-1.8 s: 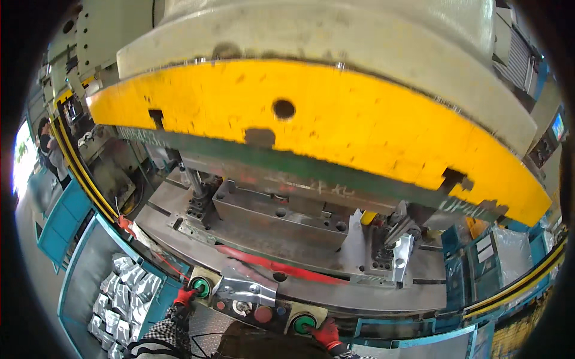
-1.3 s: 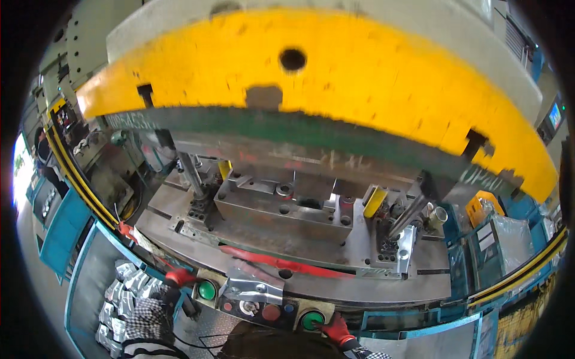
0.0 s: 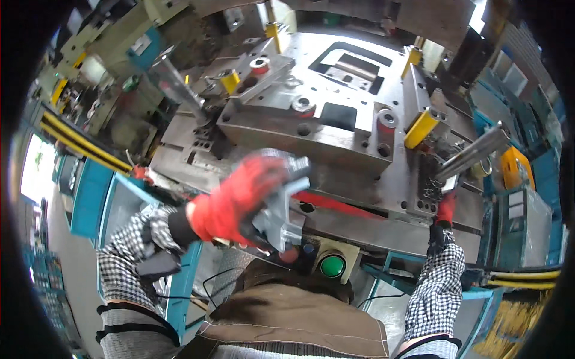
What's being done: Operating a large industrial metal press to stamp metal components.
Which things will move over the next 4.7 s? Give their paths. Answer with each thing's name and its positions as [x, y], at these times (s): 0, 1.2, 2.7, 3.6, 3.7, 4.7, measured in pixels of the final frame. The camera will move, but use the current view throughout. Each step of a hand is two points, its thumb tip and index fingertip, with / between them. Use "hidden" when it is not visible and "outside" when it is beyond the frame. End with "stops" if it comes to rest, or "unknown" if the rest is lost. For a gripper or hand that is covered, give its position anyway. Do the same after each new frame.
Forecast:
stamped metal bracket: [280, 205] [279, 217] [272, 221] stops
stamped metal bracket: [449, 182] [496, 228] [315, 94] stops
left hand: [272, 244]/[289, 169] [276, 233]/[299, 211] [255, 225]/[259, 194] [218, 226]/[217, 220] [218, 225]/[216, 220] [202, 178]/[211, 163]
right hand: [442, 193]/[455, 186] [462, 233]/[495, 232] [332, 154]/[340, 124] [333, 266]/[352, 255] [332, 265]/[352, 255] [431, 238]/[437, 233]

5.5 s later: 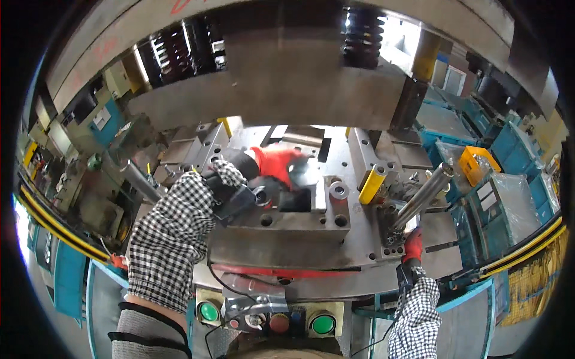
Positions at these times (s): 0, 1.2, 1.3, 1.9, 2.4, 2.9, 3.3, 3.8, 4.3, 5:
stamped metal bracket: [298, 172] [257, 293] [262, 295] [253, 298] stops
stamped metal bracket: [410, 220] [383, 282] [337, 251] [260, 173] [261, 175] [261, 175] [261, 175] [261, 175] [261, 175] [297, 178]
left hand: [289, 190]/[309, 155] [260, 307]/[274, 283] [259, 306]/[273, 282] [261, 307]/[269, 283] [235, 307]/[228, 279] [203, 309]/[196, 303] [204, 311]/[199, 306] [203, 308]/[200, 304] [202, 309]/[201, 307] [285, 192]/[300, 160]
right hand: [406, 236]/[418, 229] [380, 306]/[404, 244] [354, 274]/[369, 206] [289, 183]/[281, 157] [300, 250]/[292, 221] [323, 328]/[339, 309] [320, 327]/[339, 309] [320, 328]/[340, 311] [321, 330]/[339, 309] [361, 330]/[363, 323]

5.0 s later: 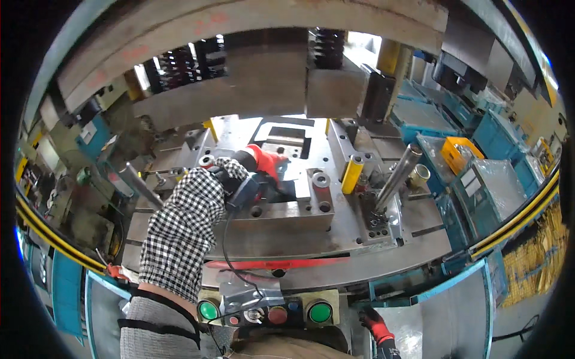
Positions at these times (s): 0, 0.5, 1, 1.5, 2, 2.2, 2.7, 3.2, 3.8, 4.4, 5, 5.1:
stamped metal bracket: [286, 172] [264, 165] [263, 293] [255, 290] stops
stamped metal bracket: [394, 215] [394, 215] [403, 199] [414, 226] [339, 239] [272, 169] [254, 169] [263, 169] stops
left hand: [275, 186]/[287, 156] [272, 207]/[276, 134] [278, 315]/[284, 284] [268, 306]/[275, 276] [255, 298]/[263, 274] [251, 297]/[256, 272] [254, 301]/[258, 275] [204, 295]/[187, 276] [207, 307]/[201, 298] [207, 306]/[199, 298] [202, 269]/[199, 252] [225, 238]/[227, 206]
right hand: [360, 316]/[362, 310] [407, 241]/[421, 229] [397, 209]/[404, 198] [416, 241]/[416, 229] [348, 276]/[352, 207] [298, 202]/[293, 149] [273, 173]/[263, 153] [332, 294]/[323, 279] [321, 313]/[339, 295] stops

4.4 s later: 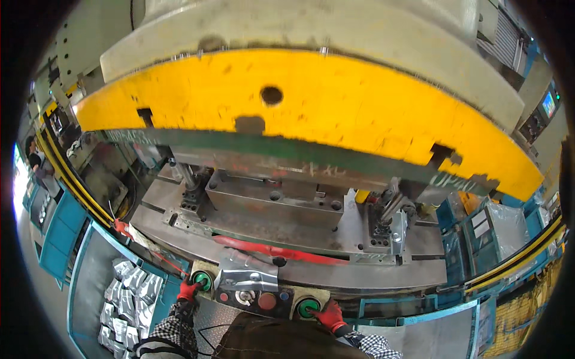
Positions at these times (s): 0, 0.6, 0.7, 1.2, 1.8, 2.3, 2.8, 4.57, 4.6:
stamped metal bracket: [284, 164] [284, 164] [284, 164] [299, 169] [250, 253] [252, 269] [255, 271] [250, 272] [250, 272]
stamped metal bracket: [399, 232] [399, 232] [399, 232] [399, 232] [400, 221] [410, 224] [373, 255] [283, 164] [283, 164]
left hand: [200, 281]/[194, 271] [208, 240]/[208, 225] [238, 213]/[246, 186] [290, 181]/[309, 160] [244, 285]/[253, 230] [268, 280]/[280, 259] [247, 279]/[261, 256] [201, 282]/[195, 272] [201, 282]/[196, 271]
right hand: [306, 310]/[325, 299] [308, 312]/[326, 298] [309, 311]/[323, 299] [386, 308]/[392, 303] [389, 234]/[402, 222] [412, 243]/[425, 233] [366, 292]/[387, 231] [308, 314]/[326, 299] [308, 314]/[327, 300]

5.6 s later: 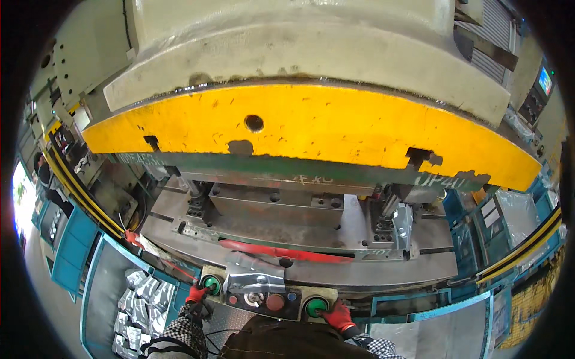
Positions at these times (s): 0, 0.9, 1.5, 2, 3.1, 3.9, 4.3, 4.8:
stamped metal bracket: hidden [306, 172] [236, 206] [261, 272] [253, 272] stops
stamped metal bracket: [402, 226] [402, 226] [401, 214] [409, 215] [288, 166] [278, 166] stops
left hand: [209, 285]/[204, 277] [290, 182]/[307, 161] [245, 237]/[240, 173] [273, 289]/[281, 263] [253, 280]/[260, 256] [244, 282]/[248, 254] [204, 284]/[199, 275] [207, 286]/[202, 279]
right hand: [312, 312]/[333, 301] [372, 319]/[379, 313] [398, 228]/[410, 215] [401, 223]/[413, 212] [310, 198]/[309, 148] [290, 179]/[288, 159] [331, 316]/[337, 301] [315, 312]/[339, 297]

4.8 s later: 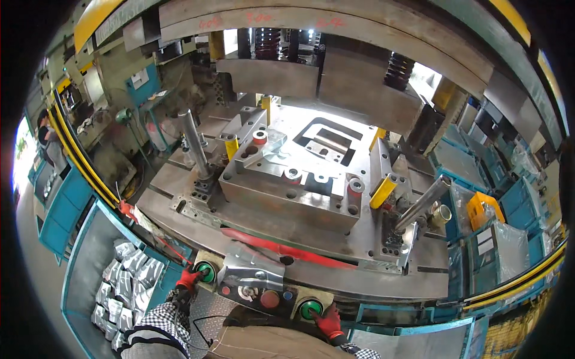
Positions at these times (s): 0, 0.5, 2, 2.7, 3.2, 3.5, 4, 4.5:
stamped metal bracket: [298, 157] hidden [311, 153] [260, 268] [253, 267] [258, 270] stops
stamped metal bracket: [409, 242] [409, 242] [409, 242] [415, 232] [444, 260] [407, 249] [296, 154] [293, 153]
left hand: [201, 271]/[197, 262] [202, 267]/[200, 263] [317, 169]/[337, 131] [269, 291]/[282, 263] [278, 281]/[292, 266] [254, 278]/[270, 259] [249, 277]/[265, 256] [252, 279]/[264, 253]
right hand: [308, 313]/[334, 302] [306, 311]/[330, 304] [399, 287]/[412, 282] [409, 237]/[422, 229] [432, 286]/[441, 273] [391, 290]/[425, 253] [325, 178]/[319, 141] [313, 163]/[315, 141]

